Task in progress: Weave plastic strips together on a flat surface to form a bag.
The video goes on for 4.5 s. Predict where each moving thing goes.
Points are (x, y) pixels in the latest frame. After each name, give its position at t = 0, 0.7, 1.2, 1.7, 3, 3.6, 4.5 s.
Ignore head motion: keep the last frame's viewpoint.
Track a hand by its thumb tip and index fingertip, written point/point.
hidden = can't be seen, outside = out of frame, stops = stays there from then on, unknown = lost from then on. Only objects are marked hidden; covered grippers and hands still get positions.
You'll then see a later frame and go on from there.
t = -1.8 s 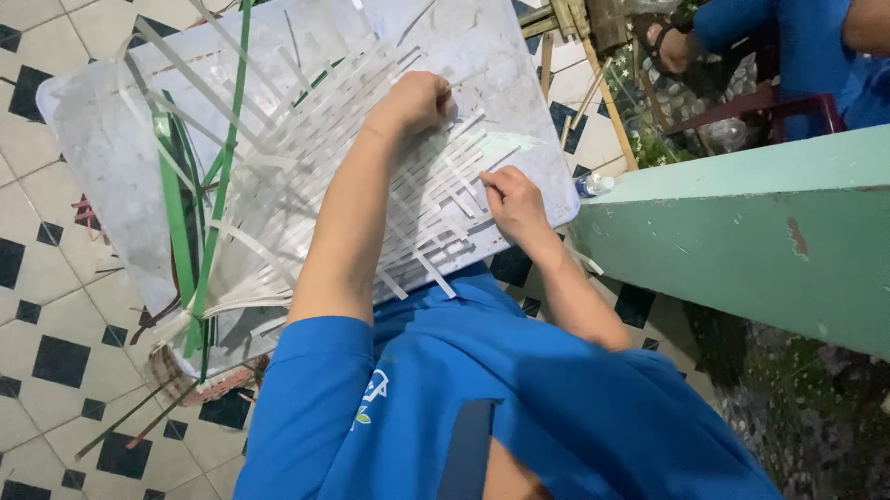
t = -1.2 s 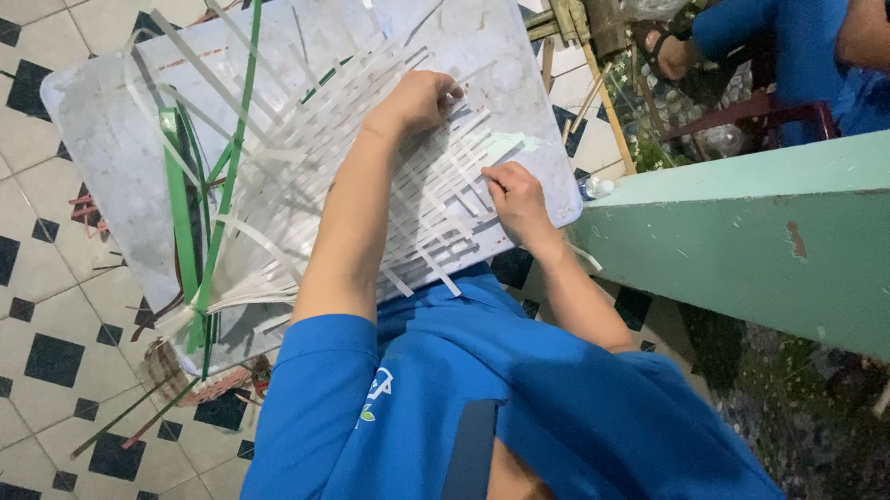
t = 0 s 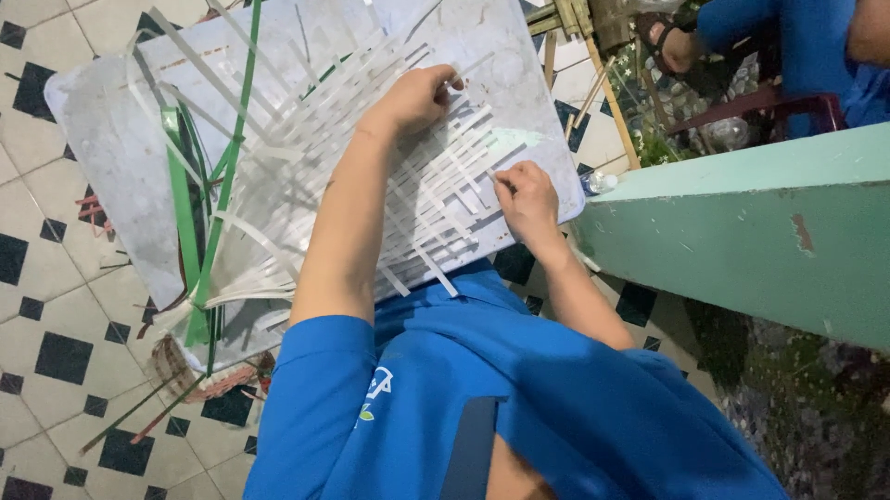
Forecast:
woven white plastic strip panel: (343, 178) (340, 183) (328, 182) (329, 182) (338, 204) (334, 202) (341, 201)
left hand: (432, 108)/(458, 93) (428, 113)/(447, 102) (433, 109)/(442, 93) (437, 105)/(435, 94) (420, 125)/(420, 128) (415, 130)/(416, 132) (435, 128)/(430, 127)
right hand: (499, 183)/(496, 176) (451, 129)/(454, 121) (444, 114)/(442, 104) (443, 120)/(443, 109) (450, 138)/(441, 123) (447, 140)/(438, 126) (452, 138)/(448, 113)

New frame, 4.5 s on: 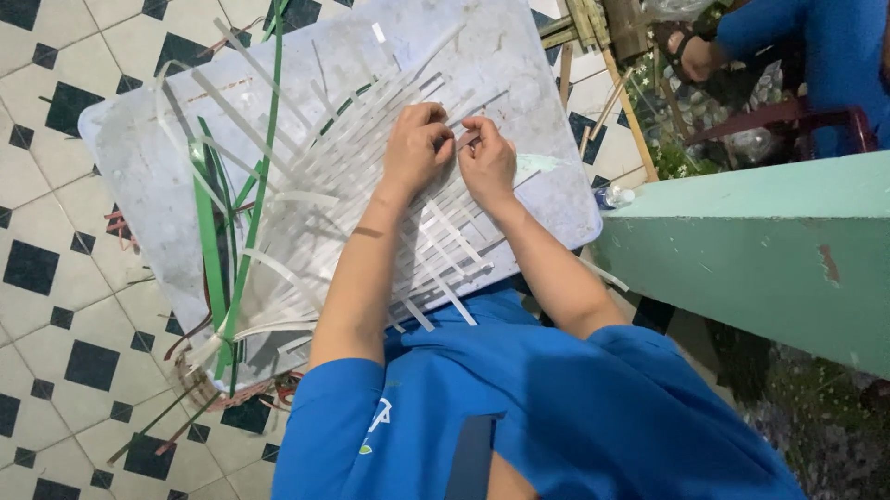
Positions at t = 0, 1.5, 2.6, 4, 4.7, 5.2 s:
left hand: (452, 140)/(446, 140) (454, 143)/(447, 141) (454, 130)/(456, 132) (452, 134)/(465, 120) (453, 136)/(464, 132) (454, 140)/(462, 130)
right hand: (469, 151)/(465, 126) (478, 150)/(482, 112) (517, 212)/(523, 194) (512, 200)/(506, 199) stops

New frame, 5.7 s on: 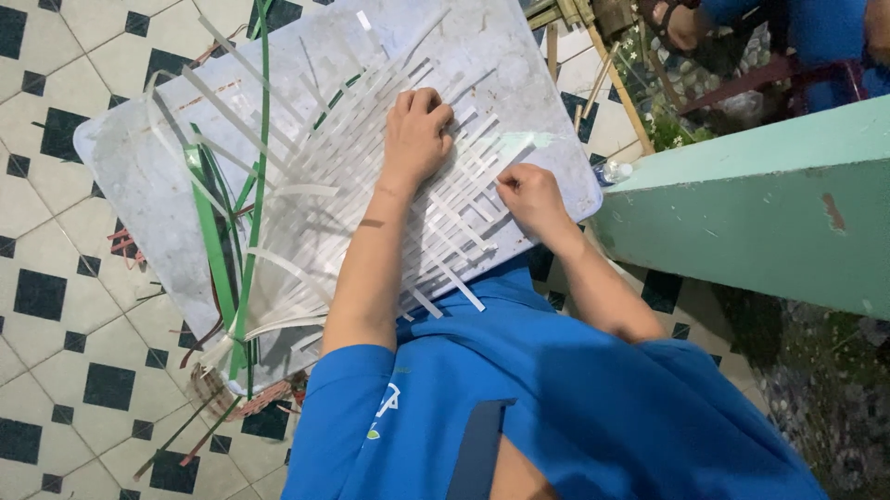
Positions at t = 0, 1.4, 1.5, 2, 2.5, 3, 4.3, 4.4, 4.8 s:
left hand: (440, 134)/(444, 124) (446, 131)/(453, 125) (447, 133)/(449, 124) (442, 132)/(448, 122) (453, 122)/(452, 117) (438, 121)/(442, 123) (441, 122)/(443, 127) (444, 124)/(449, 124) (447, 119)/(457, 111)

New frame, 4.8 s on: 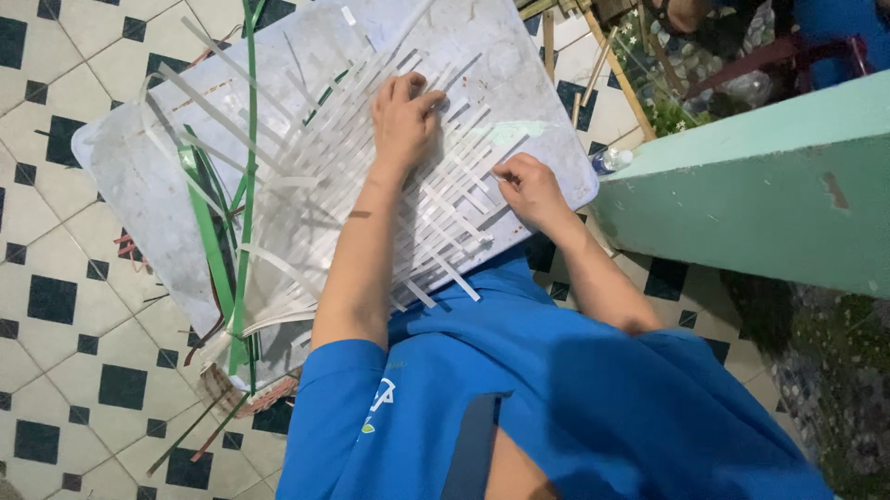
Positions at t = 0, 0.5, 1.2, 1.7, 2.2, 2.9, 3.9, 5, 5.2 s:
left hand: (434, 108)/(444, 99) (444, 107)/(448, 97) (433, 97)/(448, 97) (425, 85)/(445, 84) (413, 92)/(437, 87) (423, 97)/(444, 97) (433, 114)/(439, 109) (411, 110)/(423, 88) (407, 111)/(424, 92)

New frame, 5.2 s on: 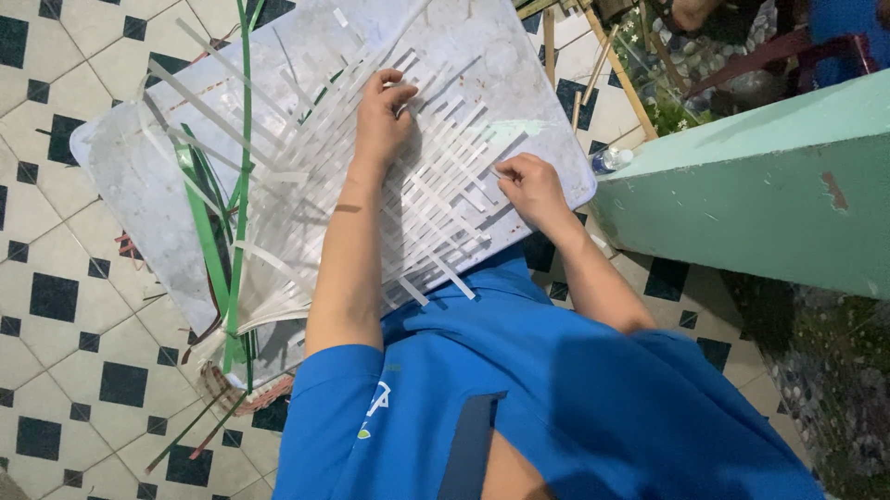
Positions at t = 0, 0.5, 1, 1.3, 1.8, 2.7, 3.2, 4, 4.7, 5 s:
left hand: (400, 111)/(417, 92) (412, 115)/(414, 111) (409, 110)/(412, 102) (421, 106)/(419, 103) (413, 114)/(424, 110) (408, 116)/(417, 111) (412, 117)/(417, 112) (410, 120)/(424, 94) (412, 125)/(426, 107) (413, 129)/(422, 108)

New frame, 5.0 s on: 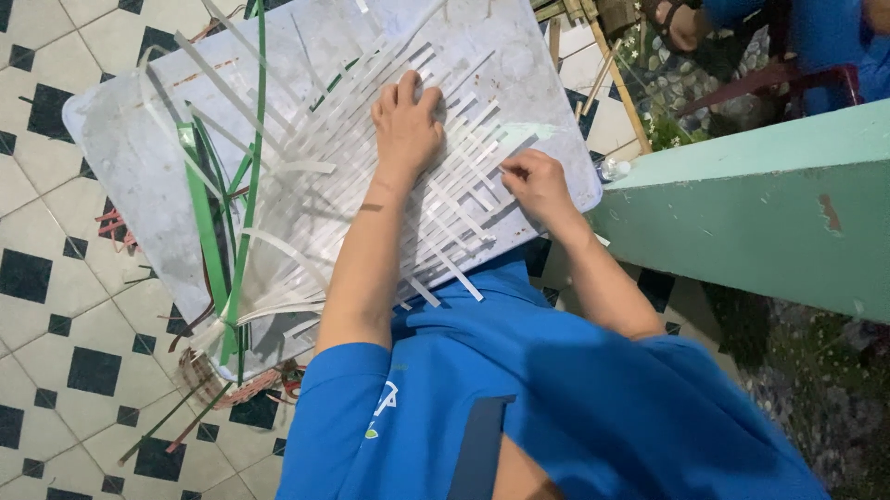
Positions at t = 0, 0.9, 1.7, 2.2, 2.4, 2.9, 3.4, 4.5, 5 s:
white plastic strip: (502, 168) (503, 177) (504, 166) (483, 162) (474, 162) (475, 144) (474, 146) (487, 163) (495, 159)
left hand: (426, 129)/(436, 109) (428, 123)/(441, 102) (433, 121)/(444, 92) (438, 124)/(440, 85) (433, 120)/(437, 95) (427, 101)/(424, 105) (431, 107)/(429, 106) (427, 121)/(442, 100) (429, 120)/(437, 97)
right hand: (506, 175)/(499, 166) (511, 185)/(503, 173) (536, 200)/(533, 177) (457, 128)/(458, 119) (459, 116)/(451, 115) (452, 78)/(447, 73) (447, 89)/(444, 99) (493, 173)/(497, 148) (502, 166)/(492, 157)

